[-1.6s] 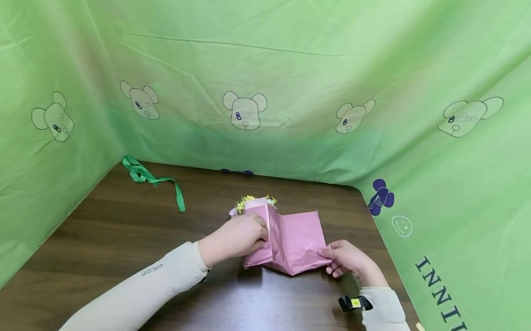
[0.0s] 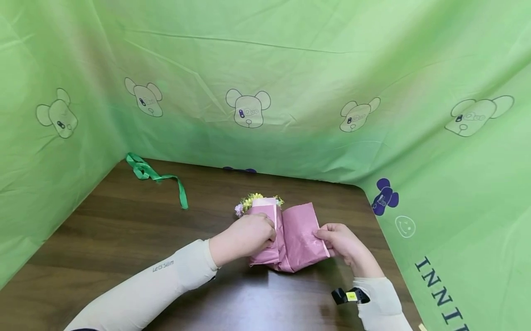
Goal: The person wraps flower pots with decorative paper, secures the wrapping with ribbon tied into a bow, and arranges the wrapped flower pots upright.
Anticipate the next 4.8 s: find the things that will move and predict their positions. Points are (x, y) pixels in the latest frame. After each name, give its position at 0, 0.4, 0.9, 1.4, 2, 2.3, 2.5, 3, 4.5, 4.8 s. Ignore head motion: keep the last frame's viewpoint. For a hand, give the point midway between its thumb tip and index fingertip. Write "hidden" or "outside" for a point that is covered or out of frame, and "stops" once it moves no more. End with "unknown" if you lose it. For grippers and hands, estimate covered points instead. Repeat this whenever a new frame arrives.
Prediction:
flowers wrapped in pink paper: (277, 235) (276, 235) (270, 233) (269, 233) (265, 232) (265, 231) (264, 230) (258, 231) stops
left hand: (273, 244) (272, 244) (268, 244) (269, 243) (272, 244) (271, 240) (270, 239) (265, 230) (256, 223) (252, 221)
right hand: (321, 238) (314, 234) (300, 227) (293, 225) (284, 224) (279, 224) (276, 224) (270, 227) (267, 237) (264, 242)

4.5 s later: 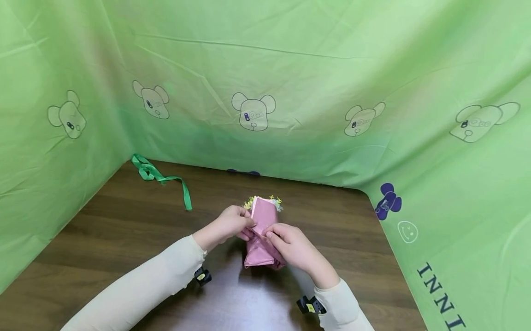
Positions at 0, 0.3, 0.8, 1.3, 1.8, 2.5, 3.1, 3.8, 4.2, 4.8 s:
flowers wrapped in pink paper: (263, 230) (261, 231) (260, 232) (263, 232) (266, 234) (268, 237) (271, 239) stops
left hand: (259, 225) (255, 223) (263, 228) (263, 234) (264, 229) (266, 233) (271, 236) (271, 242) (271, 242) (268, 248)
right hand: (271, 239) (268, 244) (264, 246) (275, 251) (286, 261) (296, 270) (287, 267) (282, 273) (282, 238) (275, 244)

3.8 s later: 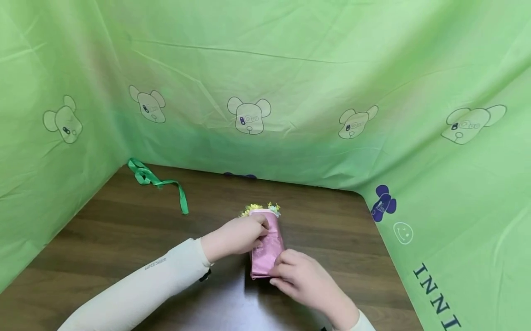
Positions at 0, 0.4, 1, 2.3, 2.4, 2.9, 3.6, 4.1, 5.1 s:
flowers wrapped in pink paper: (266, 242) (267, 242) (266, 243) (257, 251) (257, 251) (258, 251) (265, 249) (268, 249) (270, 249)
green satin ribbon: (156, 181) (156, 181) (156, 181) (156, 181) (156, 181) (156, 181) (156, 181) (156, 181) (196, 188)
left hand: (267, 244) (267, 244) (264, 251) (254, 257) (254, 257) (254, 256) (248, 243) (189, 210) (267, 185)
right hand: (278, 275) (278, 239) (271, 246) (264, 255) (263, 255) (260, 262) (266, 260) (270, 261) (273, 263)

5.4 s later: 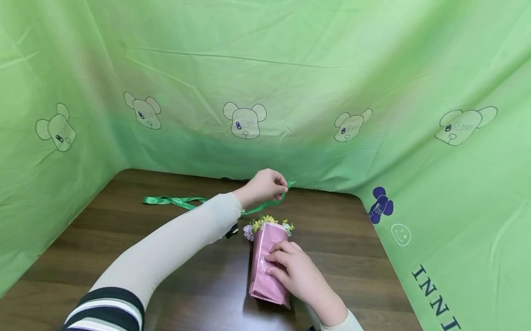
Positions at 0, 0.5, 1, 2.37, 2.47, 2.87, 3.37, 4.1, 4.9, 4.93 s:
green satin ribbon: (199, 200) (216, 202) (216, 202) (225, 207) (229, 209) (246, 212) (249, 212) stops
left hand: (293, 192) (294, 202) (273, 267) (267, 273) (266, 273) (266, 272) (268, 271) (243, 244) (212, 209) (209, 203)
right hand: (270, 267) (270, 267) (278, 264) (332, 237) (338, 240) (358, 251) unknown

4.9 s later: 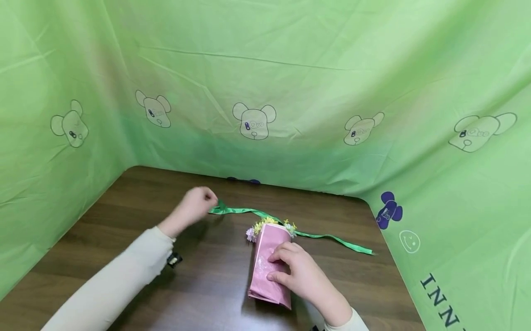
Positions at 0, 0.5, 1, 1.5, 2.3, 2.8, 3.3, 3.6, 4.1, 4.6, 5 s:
flowers wrapped in pink paper: (269, 257) (269, 257) (268, 257) (269, 256) (279, 260) (280, 260) (273, 252) (263, 217) (253, 201) (253, 207) (253, 207)
green satin ribbon: (260, 213) (251, 211) (251, 212) (181, 214) stops
left hand: (216, 203) (139, 195) (128, 218) (243, 256) (273, 270) (275, 270) (268, 260) (259, 226) (252, 206) (252, 212) (248, 212)

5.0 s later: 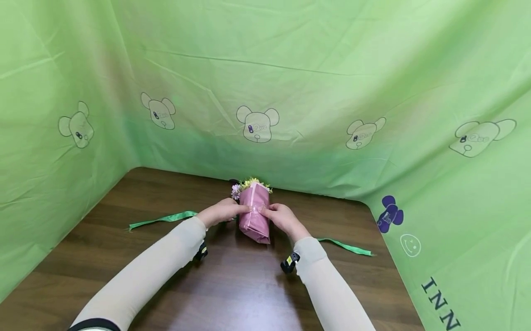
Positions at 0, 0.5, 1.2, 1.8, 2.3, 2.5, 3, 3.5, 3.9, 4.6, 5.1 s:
flowers wrapped in pink paper: (255, 209) (255, 214) (264, 242) stops
green satin ribbon: (183, 215) (183, 215) (194, 229) (194, 229) (194, 229) (238, 250) (238, 251) (239, 251) (254, 229) (277, 224) (267, 223)
left hand: (250, 214) (253, 219) (257, 249) (257, 251) (197, 224) (169, 220) (156, 233) (215, 214) (280, 184) (284, 222) (269, 249)
right hand: (268, 212) (268, 222) (278, 252) (270, 245) (269, 246) (269, 246) (269, 247) (268, 247) (265, 246) (266, 247) (272, 245)

